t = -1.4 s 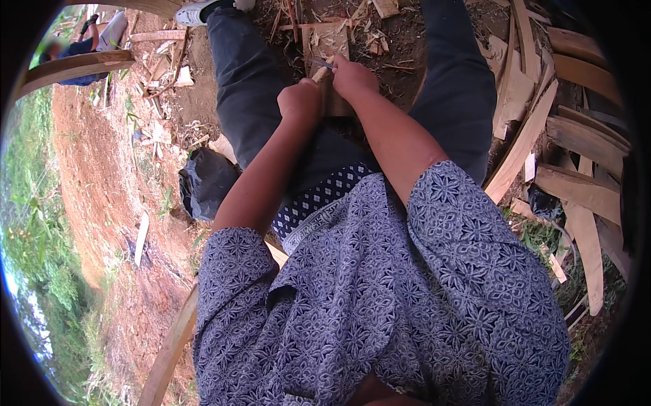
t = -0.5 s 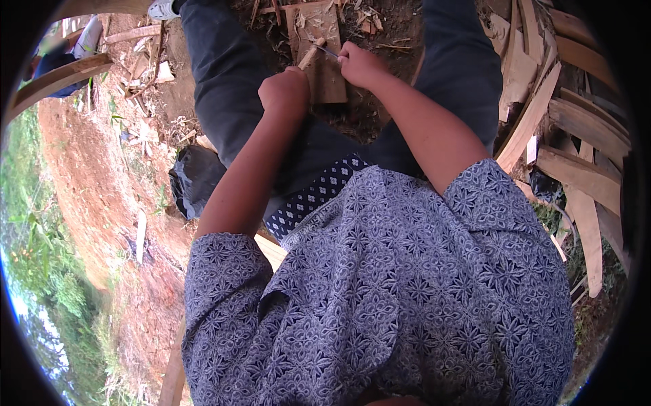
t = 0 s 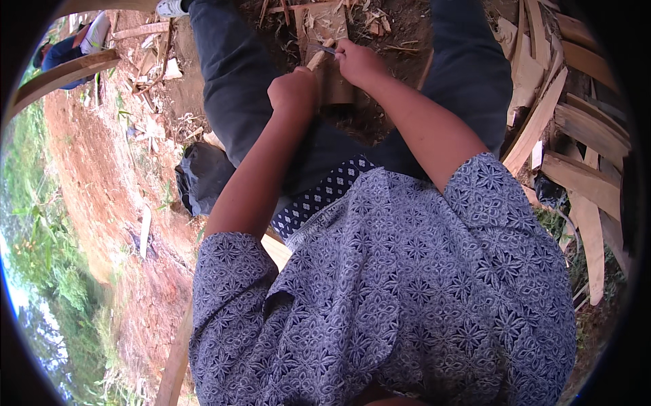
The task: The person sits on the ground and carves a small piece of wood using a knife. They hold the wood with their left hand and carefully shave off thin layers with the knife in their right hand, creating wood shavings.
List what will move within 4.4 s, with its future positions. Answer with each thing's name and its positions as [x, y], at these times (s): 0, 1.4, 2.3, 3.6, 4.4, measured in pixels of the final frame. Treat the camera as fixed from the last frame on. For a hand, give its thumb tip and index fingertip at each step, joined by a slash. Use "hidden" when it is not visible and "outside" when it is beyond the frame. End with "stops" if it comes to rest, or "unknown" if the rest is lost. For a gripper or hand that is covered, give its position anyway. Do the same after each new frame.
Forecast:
left hand: [302, 84]/[298, 83] [303, 86]/[298, 86] [304, 87]/[300, 86] [308, 70]/[300, 80] [306, 66]/[295, 75]

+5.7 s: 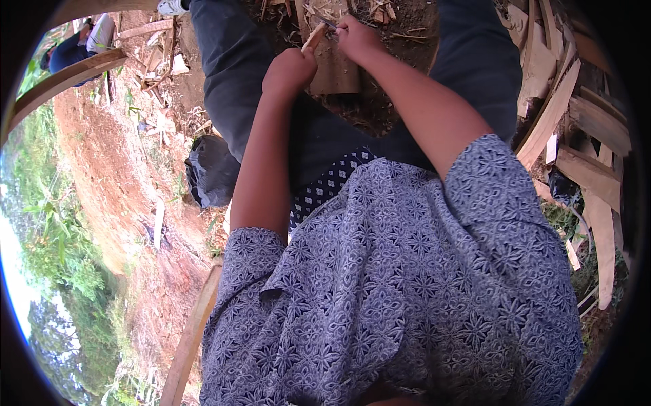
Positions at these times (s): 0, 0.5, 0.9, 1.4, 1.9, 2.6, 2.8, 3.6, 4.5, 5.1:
left hand: [308, 51]/[302, 63] [317, 50]/[314, 61] [320, 55]/[313, 65] [318, 54]/[313, 63] [310, 47]/[304, 57] [317, 54]/[309, 64] [321, 59]/[314, 69] [323, 63]/[313, 70] [315, 69]/[311, 71] [321, 62]/[312, 69]
right hand: [337, 31]/[341, 31] [344, 35]/[345, 33] [339, 27]/[343, 23] [354, 33]/[358, 31] [333, 22]/[335, 21] [343, 25]/[347, 25] [348, 30]/[352, 31] [350, 30]/[354, 30] [347, 34]/[351, 33] [351, 38]/[354, 37]

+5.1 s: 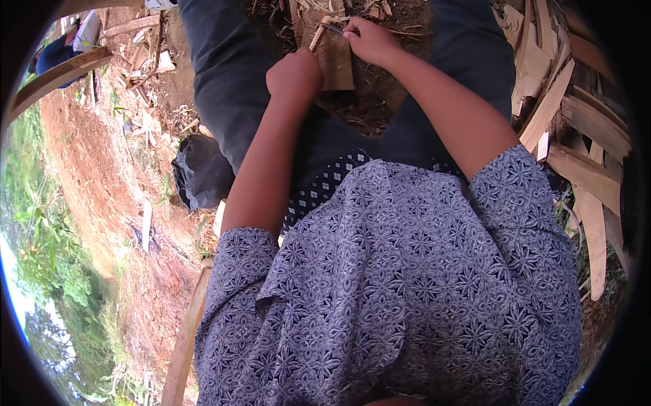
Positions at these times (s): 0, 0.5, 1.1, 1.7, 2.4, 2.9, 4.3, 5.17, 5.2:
small wooden stick: [317, 38] [319, 37] [319, 34] [289, 16] [314, 47] [319, 54] [317, 46] stops
carving knife with wooden handle: [341, 31] [326, 11] [361, 35] [372, 77] [379, 79] [334, 55] [330, 34] [339, 25] [338, 29]
left hand: [316, 57]/[306, 65] [317, 56]/[306, 65] [315, 52]/[308, 62] [338, 40]/[316, 40] [304, 64]/[293, 71] [306, 81]/[302, 82] [308, 74]/[301, 74] stops
right hand: [346, 33]/[349, 32] [331, 14]/[334, 15] [348, 18]/[348, 21] [366, 69]/[359, 69] [365, 57]/[361, 55] [339, 57]/[341, 57] [332, 38]/[335, 39] [338, 31]/[340, 30] [340, 33]/[342, 32]

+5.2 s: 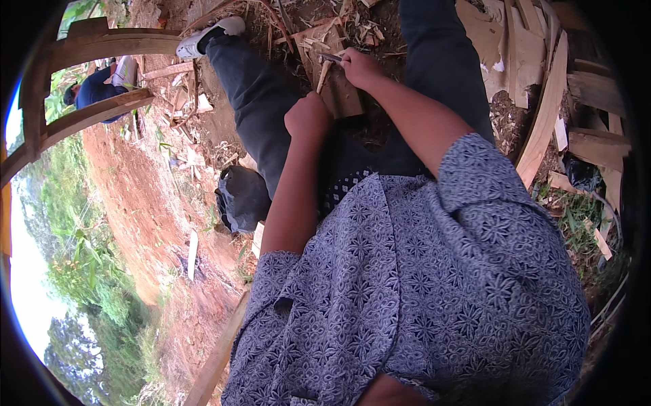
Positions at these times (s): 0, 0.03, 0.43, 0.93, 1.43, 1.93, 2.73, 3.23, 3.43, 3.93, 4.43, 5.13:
small wooden stick: [323, 77] [322, 78] [317, 81] [316, 82] [315, 82] [315, 78] [327, 84] [323, 89] [328, 85] [326, 88] [320, 85] [320, 90]
carving knife with wooden handle: [339, 60] [339, 63] [333, 78] [329, 84] [323, 84] [328, 84] [344, 56] [330, 82] [349, 66] [340, 76] [335, 93] [320, 76]
left hand: [318, 107]/[313, 108] [318, 107]/[313, 108] [318, 98]/[311, 105] [313, 97]/[309, 103] [311, 97]/[305, 104] [313, 95]/[306, 102] [323, 105]/[316, 113] [322, 105]/[316, 112] [324, 106]/[318, 114] [322, 109]/[317, 114] [314, 115]/[309, 113] [316, 116]/[312, 115]
right hand: [339, 65]/[341, 64] [341, 67]/[343, 65] [335, 80]/[339, 78] [333, 87]/[338, 85] [328, 88]/[333, 86] [326, 82]/[330, 87] [345, 60]/[349, 58] [335, 83]/[339, 81] [352, 68]/[356, 67] [345, 79]/[349, 77] [338, 96]/[343, 93] [325, 76]/[329, 74]

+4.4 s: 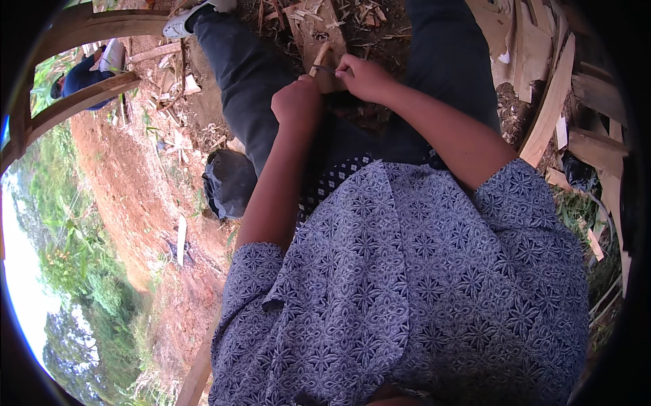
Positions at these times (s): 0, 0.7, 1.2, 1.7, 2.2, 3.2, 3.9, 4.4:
carving knife with wooden handle: [334, 71] [318, 53] [356, 21] [330, 76] [349, 37] [324, 57] [335, 60] [330, 53]
right hand: [337, 74]/[342, 71] [324, 53]/[328, 51] [360, 23]/[364, 26] [338, 79]/[342, 76] [352, 40]/[357, 42] [329, 59]/[332, 56] [340, 62]/[343, 62] [337, 54]/[341, 52]

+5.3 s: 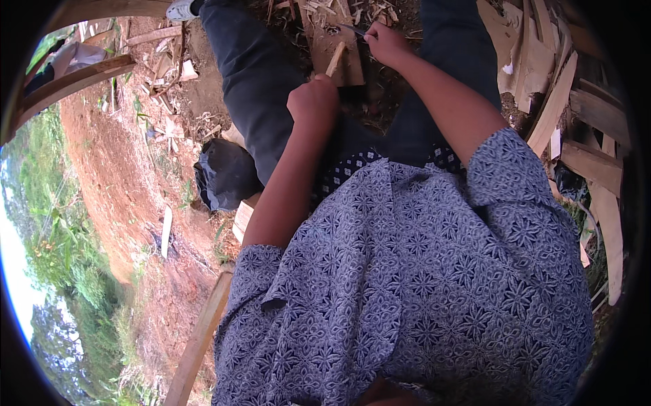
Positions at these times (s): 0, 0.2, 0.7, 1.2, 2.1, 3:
small wooden stick: [335, 60] [328, 62] [332, 62] [329, 63] [324, 60] [321, 61]
carving knife with wooden handle: [363, 33] [350, 59] [349, 49] [343, 64] [335, 61] [332, 59]
left hand: [327, 90]/[319, 91] [323, 87]/[316, 89] [326, 87]/[319, 89] [324, 88]/[318, 88] [318, 76]/[309, 83] [317, 77]/[307, 85]
right hand: [364, 37]/[369, 36] [353, 64]/[357, 62] [352, 53]/[357, 52] [345, 67]/[349, 64] [339, 65]/[344, 64] [338, 61]/[342, 59]

